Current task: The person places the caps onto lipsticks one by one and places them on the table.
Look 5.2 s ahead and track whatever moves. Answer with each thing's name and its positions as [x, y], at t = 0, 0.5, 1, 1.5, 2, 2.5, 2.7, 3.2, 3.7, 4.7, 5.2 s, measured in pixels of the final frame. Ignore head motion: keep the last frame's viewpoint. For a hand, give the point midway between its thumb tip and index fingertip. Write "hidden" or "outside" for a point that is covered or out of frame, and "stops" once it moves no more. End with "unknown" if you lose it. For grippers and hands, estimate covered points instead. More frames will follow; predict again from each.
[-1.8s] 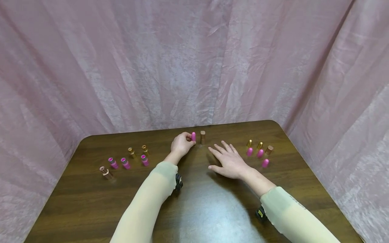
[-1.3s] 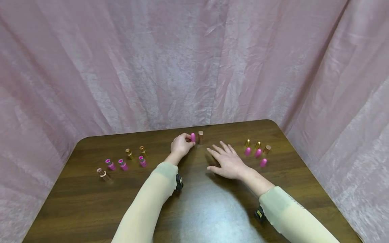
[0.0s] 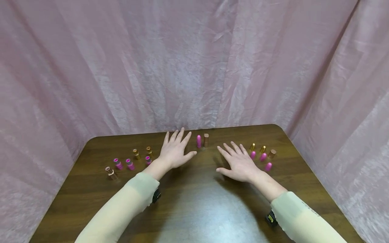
pink lipstick cap: [269, 166] [269, 166] [269, 166] [269, 166] [269, 166] [268, 166] [268, 166] [268, 166] [267, 166] [239, 165] [215, 166]
right hand: [215, 157] [218, 158] [219, 166] [241, 164] [268, 164] [266, 166] [265, 168] [265, 167] [263, 167] [235, 165] [212, 166]

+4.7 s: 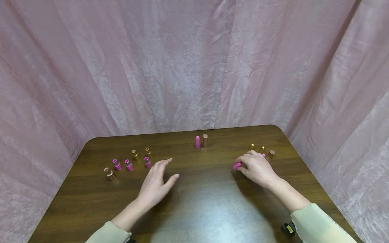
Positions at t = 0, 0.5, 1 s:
pink lipstick cap: [238, 165] [214, 166] [208, 167]
left hand: [174, 166] [142, 163] [147, 161]
right hand: [234, 165] [211, 166] [204, 168]

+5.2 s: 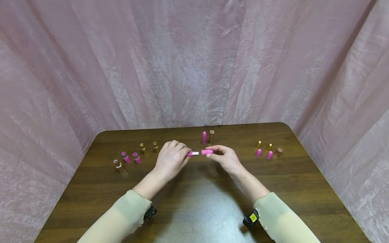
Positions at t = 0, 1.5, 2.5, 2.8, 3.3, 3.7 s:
pink lipstick cap: [207, 152] [204, 153] [203, 155] [201, 155] [195, 147] [194, 139]
pink lipstick base: [192, 154] [196, 155] [195, 157] [194, 157] [193, 152] [194, 144]
left hand: [189, 152] [195, 153] [194, 156] [193, 156] [192, 151] [192, 142]
right hand: [205, 152] [201, 153] [199, 155] [200, 155] [209, 154] [218, 157]

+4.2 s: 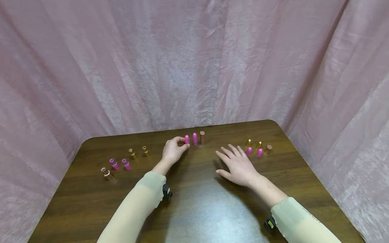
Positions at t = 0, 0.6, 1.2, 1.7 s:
right hand: [215, 161] [214, 163] [215, 163] [228, 158]

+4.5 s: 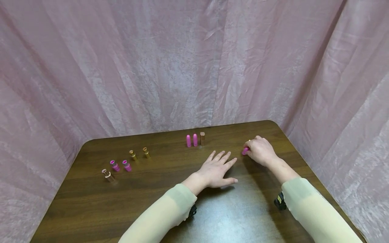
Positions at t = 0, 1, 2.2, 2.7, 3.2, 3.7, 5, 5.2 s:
pink lipstick cap: [246, 151] [230, 154] [208, 161] [205, 163] [205, 164] [204, 164] [210, 159] [210, 159]
pink lipstick base: [126, 165] [126, 165] [126, 165] [126, 165] [129, 165] [130, 165] [153, 160] [158, 160]
left hand: [234, 169] [194, 168] [124, 166] [125, 165] [130, 165] [132, 166] [153, 162] [157, 162]
right hand: [242, 152] [227, 154] [206, 160] [204, 162] [202, 164] [202, 164] [207, 159] [208, 159]

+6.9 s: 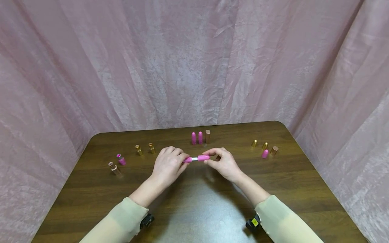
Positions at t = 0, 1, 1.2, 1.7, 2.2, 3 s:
pink lipstick cap: [204, 158] [200, 160] [201, 160] [201, 161] [200, 161] [185, 151]

